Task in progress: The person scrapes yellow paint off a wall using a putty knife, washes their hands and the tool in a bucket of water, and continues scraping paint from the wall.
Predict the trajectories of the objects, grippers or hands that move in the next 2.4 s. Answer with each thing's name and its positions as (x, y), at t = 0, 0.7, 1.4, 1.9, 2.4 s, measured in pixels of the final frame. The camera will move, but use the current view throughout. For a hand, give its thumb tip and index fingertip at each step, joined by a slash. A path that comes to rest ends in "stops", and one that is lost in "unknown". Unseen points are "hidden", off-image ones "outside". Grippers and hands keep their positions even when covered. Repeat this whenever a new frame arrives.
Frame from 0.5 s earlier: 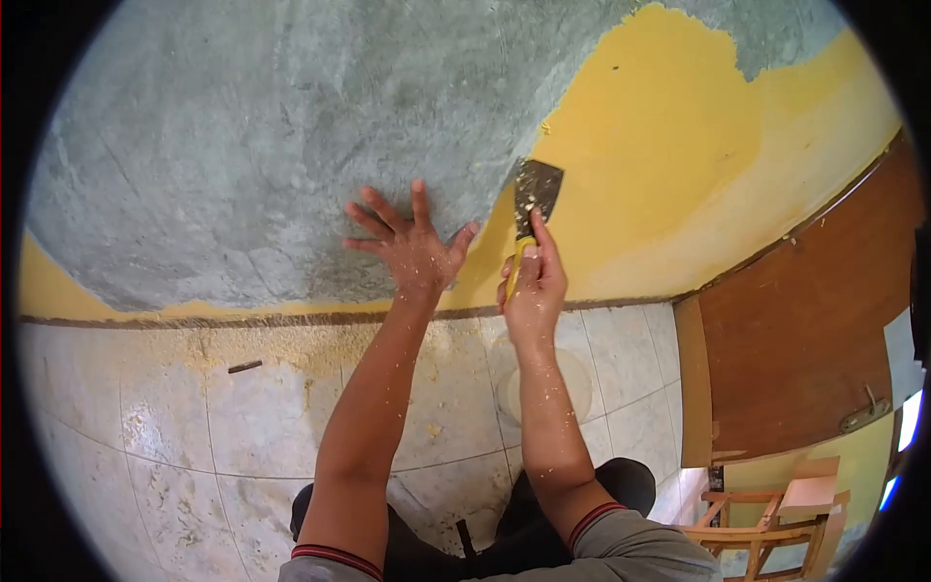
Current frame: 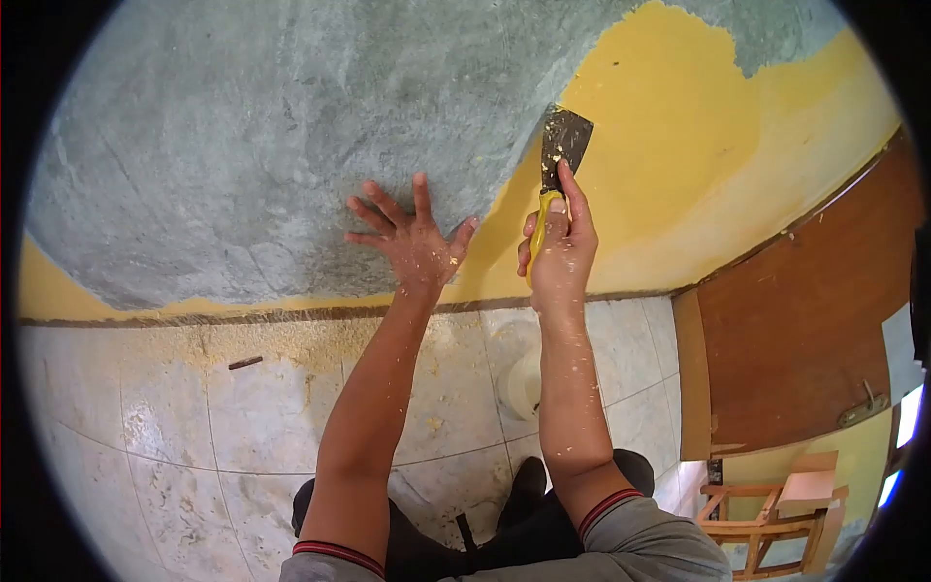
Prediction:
putty knife with yellow handle: (556, 175) (567, 178) (595, 130) (580, 147) (576, 158)
right hand: (555, 204)/(557, 174) (572, 204)/(572, 170) (601, 157)/(596, 125) (584, 167)/(583, 136) (576, 192)/(574, 162)

